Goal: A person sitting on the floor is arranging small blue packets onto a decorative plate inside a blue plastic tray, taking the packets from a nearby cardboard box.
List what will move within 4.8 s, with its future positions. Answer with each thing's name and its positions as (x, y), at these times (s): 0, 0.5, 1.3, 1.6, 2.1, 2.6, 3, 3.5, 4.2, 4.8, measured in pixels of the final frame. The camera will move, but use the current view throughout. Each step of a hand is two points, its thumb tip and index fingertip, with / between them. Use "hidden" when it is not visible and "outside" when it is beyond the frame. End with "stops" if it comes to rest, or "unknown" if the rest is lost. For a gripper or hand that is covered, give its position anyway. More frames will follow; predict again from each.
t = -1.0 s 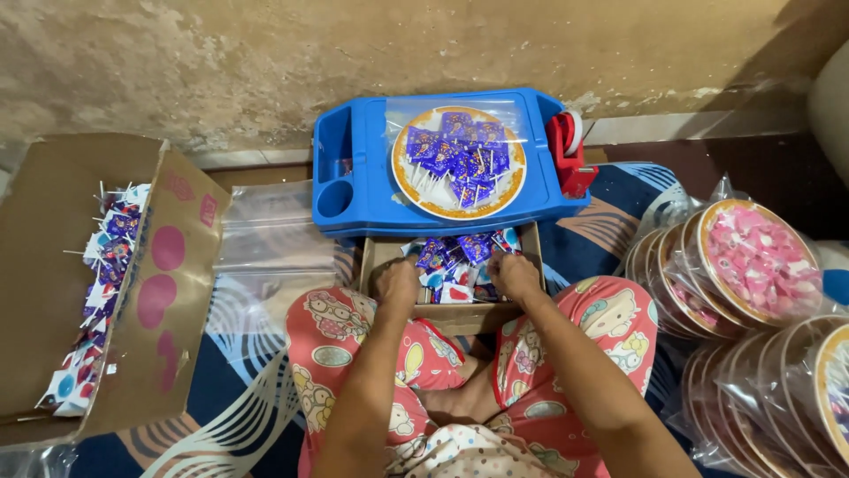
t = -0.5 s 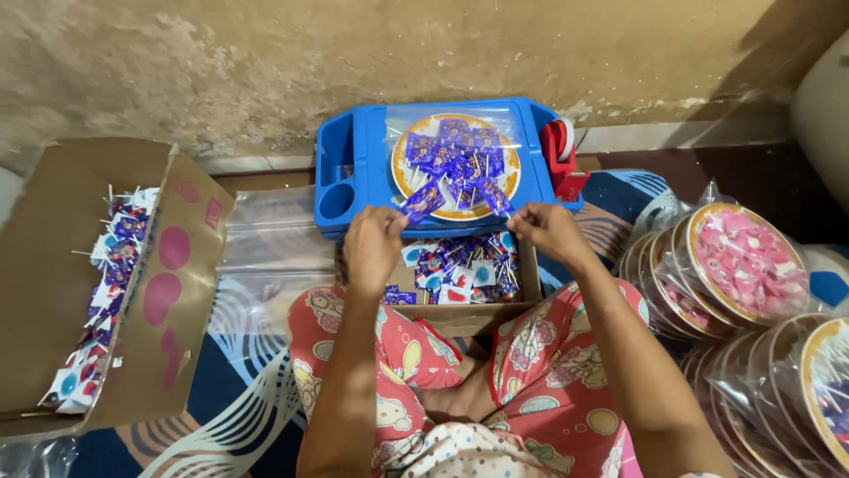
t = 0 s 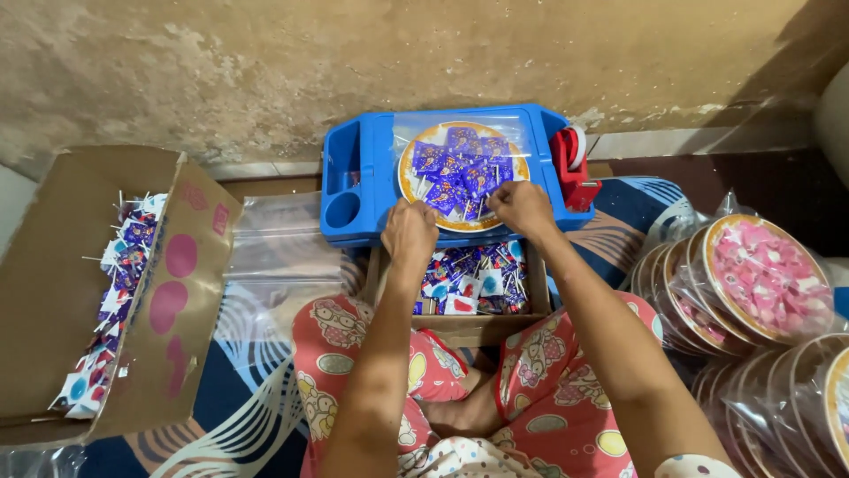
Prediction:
purple lollipop packet: (444, 198) (456, 177) hidden hidden hidden hidden hidden hidden hidden hidden
purple lollipop packet: (479, 181) (489, 162) hidden hidden hidden hidden hidden hidden hidden hidden
left hand: (432, 215)/(428, 219) (456, 199)/(450, 203) (405, 290)/(403, 283) (408, 314)/(403, 283) (405, 279)/(405, 269) (398, 267)/(404, 260) (411, 269)/(406, 273) (406, 297)/(406, 295) (404, 292)/(405, 289) (420, 294)/(422, 291)
right hand: (488, 201)/(491, 202) (491, 185)/(493, 188) (488, 268)/(485, 264) (462, 276)/(461, 260) (473, 273)/(475, 269) (461, 269)/(462, 266) (495, 250)/(495, 250) (473, 282)/(484, 286) (480, 279)/(482, 277) (499, 286)/(496, 281)

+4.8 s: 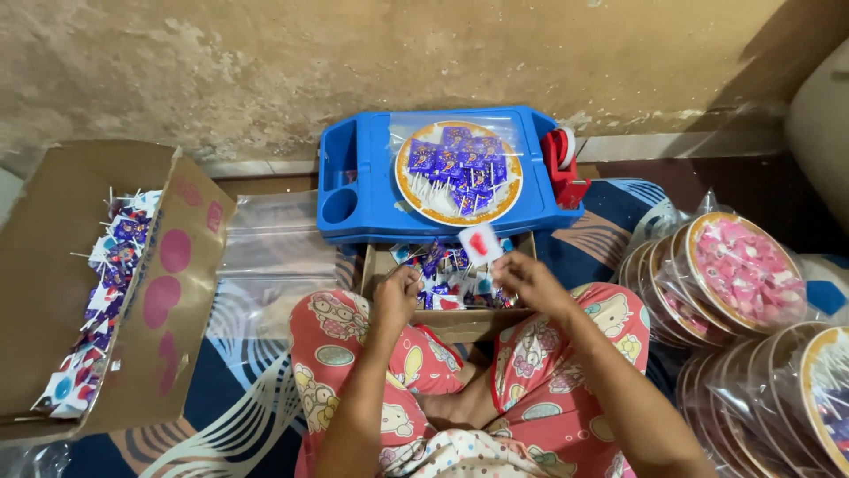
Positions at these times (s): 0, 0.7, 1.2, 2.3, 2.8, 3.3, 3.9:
purple lollipop packet: (428, 267) (448, 190) (444, 164) hidden hidden hidden hidden
purple and white packet with red lollipop: (480, 244) (498, 173) (496, 159) (491, 146) stops
left hand: (418, 285)/(421, 282) (434, 219)/(434, 212) (453, 209)/(454, 203) (421, 291)/(433, 287) (407, 285)/(412, 285) (408, 274)/(409, 269) (409, 290)/(412, 284)
right hand: (497, 275)/(494, 270) (515, 195)/(513, 191) (511, 177)/(507, 170) (488, 263)/(484, 261) (466, 272)/(470, 265) (455, 275)/(466, 268) (465, 252)/(464, 253)

